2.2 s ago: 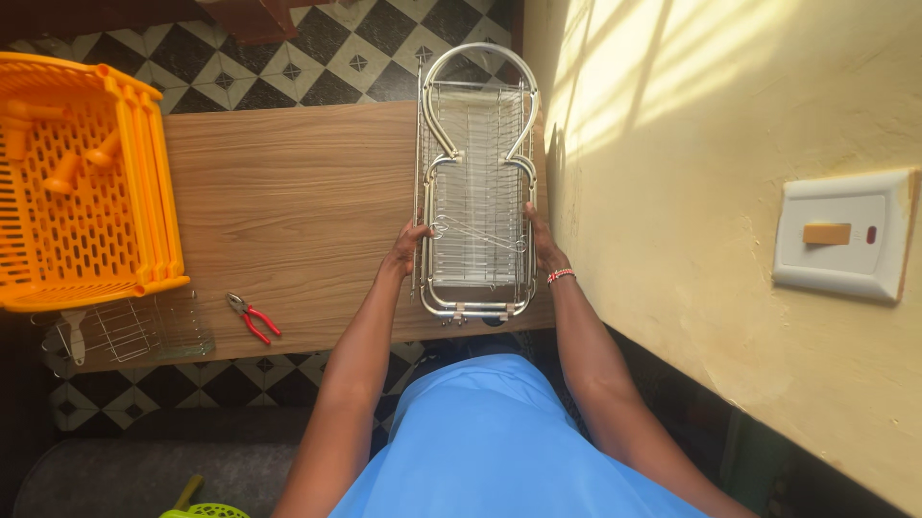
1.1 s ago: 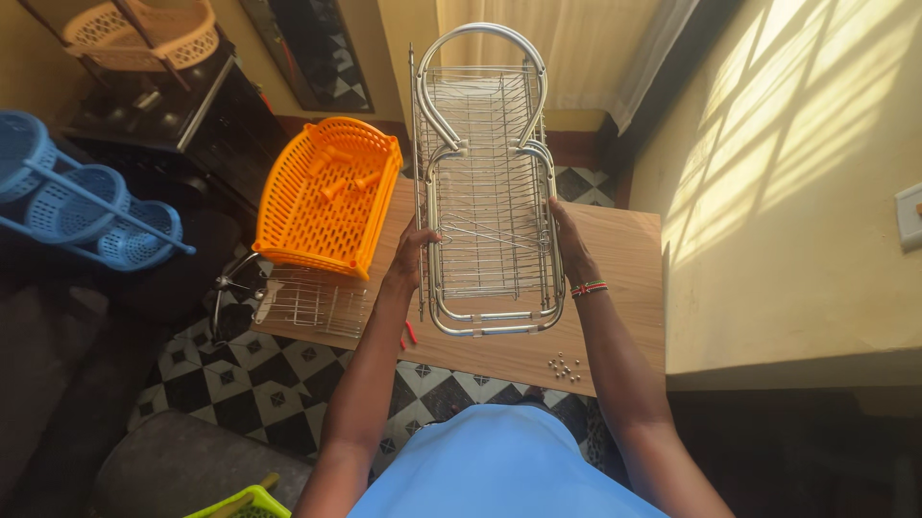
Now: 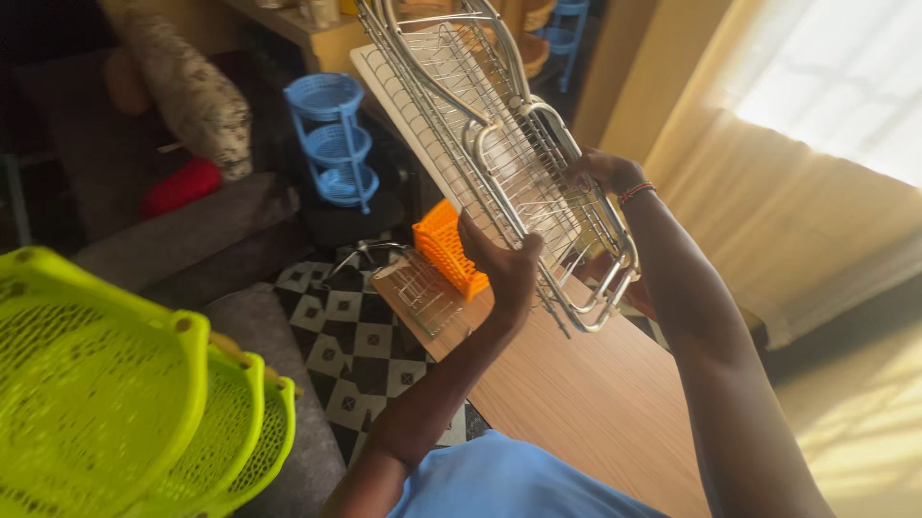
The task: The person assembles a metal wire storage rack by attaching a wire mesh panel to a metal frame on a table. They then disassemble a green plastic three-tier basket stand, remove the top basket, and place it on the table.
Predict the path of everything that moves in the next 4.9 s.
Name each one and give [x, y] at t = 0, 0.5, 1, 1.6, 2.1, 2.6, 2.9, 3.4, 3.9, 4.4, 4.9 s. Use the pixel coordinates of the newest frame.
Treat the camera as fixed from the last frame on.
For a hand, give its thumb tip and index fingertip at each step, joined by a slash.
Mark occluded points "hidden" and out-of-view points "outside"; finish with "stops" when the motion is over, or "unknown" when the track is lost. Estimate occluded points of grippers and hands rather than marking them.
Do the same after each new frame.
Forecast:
bundle of chrome dish rack frames and wire panels: [493, 155] [440, 164] [470, 133] [520, 146] [563, 166] [622, 270] [648, 371] [696, 466] [696, 471] [704, 470] [729, 486]
left hand: [535, 238]/[461, 215] [521, 249]/[444, 241] [472, 219]/[420, 181] [460, 206]/[490, 181] [487, 217]/[510, 201] [555, 280]/[577, 246] [597, 361]/[600, 355] [667, 447]/[680, 434] [671, 457]/[678, 440] [683, 466]/[688, 456] [698, 471]/[701, 457]
right hand: [568, 178]/[564, 172] [520, 166]/[506, 144] [546, 160]/[541, 143] [549, 133]/[600, 67] [622, 190]/[665, 110] [682, 333]/[716, 290] [712, 435]/[732, 408] outside/[773, 514] outside/[780, 515] outside outside

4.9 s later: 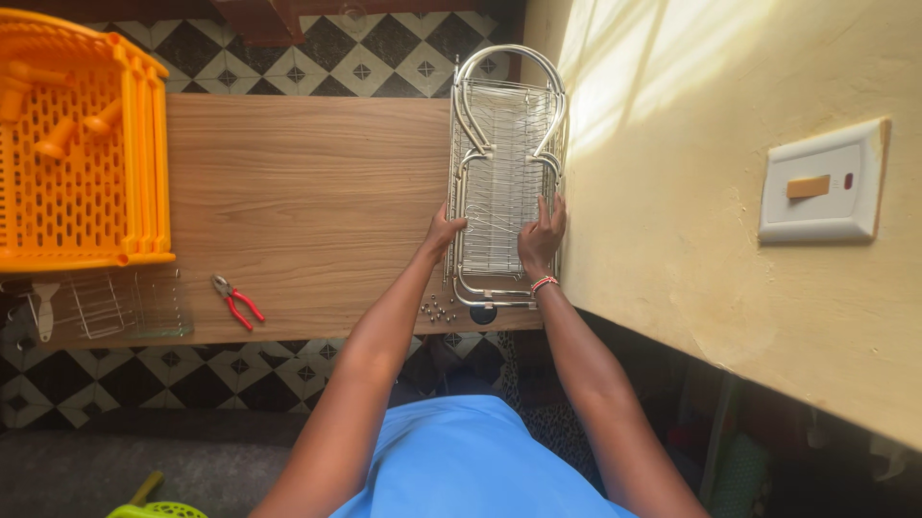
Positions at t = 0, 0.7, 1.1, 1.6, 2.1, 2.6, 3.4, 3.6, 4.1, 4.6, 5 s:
bundle of chrome dish rack frames and wire panels: [506, 181] [488, 167] stops
stack of orange plastic baskets: [75, 144] [75, 144] [75, 144] [75, 144] [75, 144] [73, 162] [43, 149] [1, 172] stops
left hand: [466, 219]/[464, 199] [313, 251]/[302, 235] [177, 310]/[181, 302] [89, 333]/[91, 323] [9, 295]/[7, 286] outside [17, 227]/[24, 218] outside outside [12, 407]/outside outside
right hand: [539, 223]/[542, 197] [357, 224]/[349, 206] [239, 268]/[232, 257] [138, 290]/[123, 273] [75, 233]/[102, 201] [106, 213]/[141, 190] [123, 205]/[136, 188] [128, 197]/[151, 175] [112, 206]/[119, 185] [76, 285]/[62, 270] [66, 428]/[52, 420]

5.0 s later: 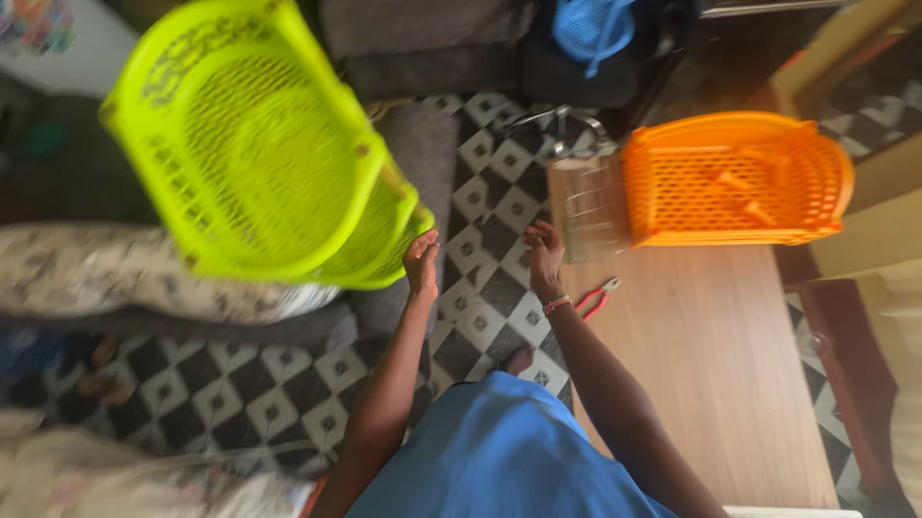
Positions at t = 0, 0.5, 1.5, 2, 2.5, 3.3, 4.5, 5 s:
green three-tier basket stand: [267, 158] [267, 158] [273, 133] [345, 123] [526, 204] [751, 369] outside outside
left hand: [435, 244]/[433, 233] [354, 281]/[337, 274] [291, 255]/[275, 251] [295, 238]/[294, 228] [436, 235]/[446, 227] [640, 378]/[632, 352] [793, 390]/[787, 378] [794, 386]/[783, 365]
right hand: [533, 234]/[537, 222] [430, 253]/[429, 243] [364, 223]/[375, 214] [432, 205]/[425, 208] [594, 307]/[587, 291] outside/[832, 485] outside outside

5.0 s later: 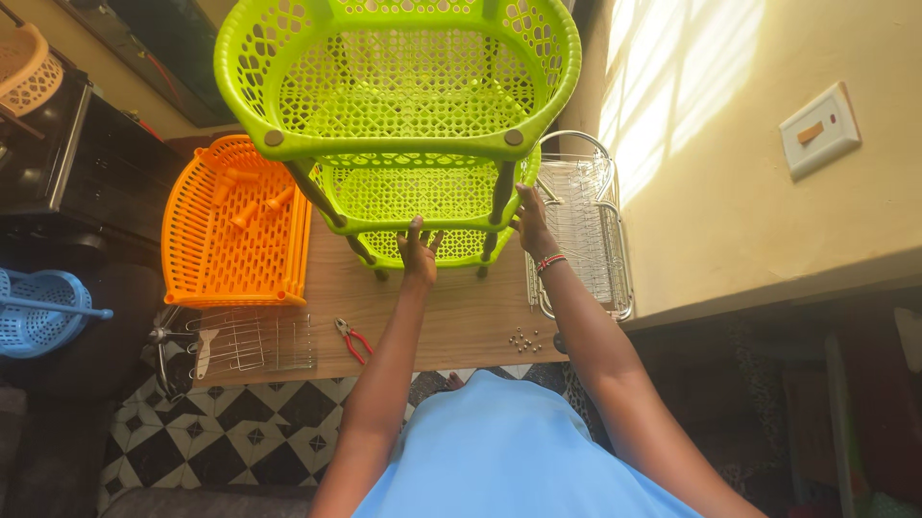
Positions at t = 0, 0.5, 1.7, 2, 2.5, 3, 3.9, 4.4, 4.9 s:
green three-tier basket stand: [418, 144] [414, 148] [424, 164] stops
pronged wire cup holder: [239, 359] [239, 359] [239, 359] [239, 359] [239, 359] [251, 350] [336, 335] [485, 296] [598, 222]
small wire cutlery basket: [287, 366] [287, 366] [287, 366] [287, 366] [291, 354] [304, 352] [403, 340] [578, 325] [633, 298]
left hand: [418, 220]/[407, 218] [421, 224]/[405, 222] [293, 404]/[281, 395] [241, 403]/[231, 397] [254, 368]/[249, 372] [268, 366]/[272, 366] [360, 365]/[361, 359] [490, 329]/[491, 323] [567, 240]/[570, 237]
right hand: [520, 185]/[515, 179] [526, 190]/[516, 188] [381, 342]/[378, 336] [320, 351]/[321, 345] [305, 356]/[330, 338] [317, 364]/[323, 353] [422, 352]/[425, 343] [592, 329]/[596, 324] [642, 308]/[646, 304]

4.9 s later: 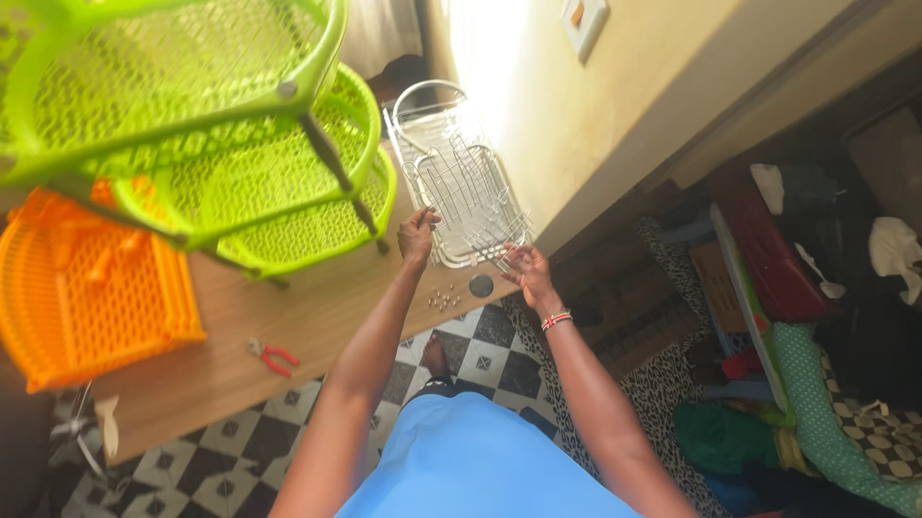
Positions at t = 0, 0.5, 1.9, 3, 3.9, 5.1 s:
green three-tier basket stand: [223, 144] [223, 144] [223, 144] [243, 168] [219, 149] [157, 143]
small wire cutlery basket: [497, 248] [483, 224] hidden hidden hidden hidden
left hand: [428, 209]/[433, 205] [437, 181]/[442, 179] [431, 250]/[431, 237] [192, 228]/[171, 213] [186, 229]/[159, 210] [233, 239]/[224, 243]
right hand: [511, 254]/[515, 249] [503, 224]/[507, 221] [437, 232]/[427, 227] [341, 185]/[345, 173] [336, 190]/[337, 178] [246, 257]/[277, 226]

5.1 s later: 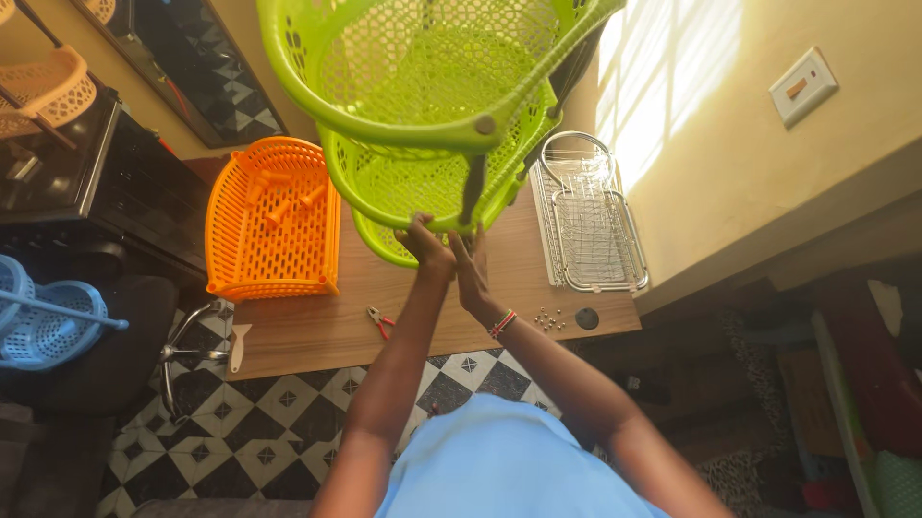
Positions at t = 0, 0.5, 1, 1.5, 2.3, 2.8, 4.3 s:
green three-tier basket stand: [436, 122] [472, 176] [525, 188] [538, 188] [521, 177] stops
left hand: [428, 219]/[413, 220] [482, 252]/[474, 250] [524, 257]/[517, 253] [534, 256]/[525, 256] [447, 302]/[440, 293] [476, 218]/[478, 213] [423, 203]/[403, 184]
right hand: [453, 236]/[476, 216] [522, 236]/[526, 228] [575, 224]/[576, 217] [577, 219]/[578, 211] [511, 295]/[502, 290] [604, 210]/[617, 192] [671, 150]/[669, 139]

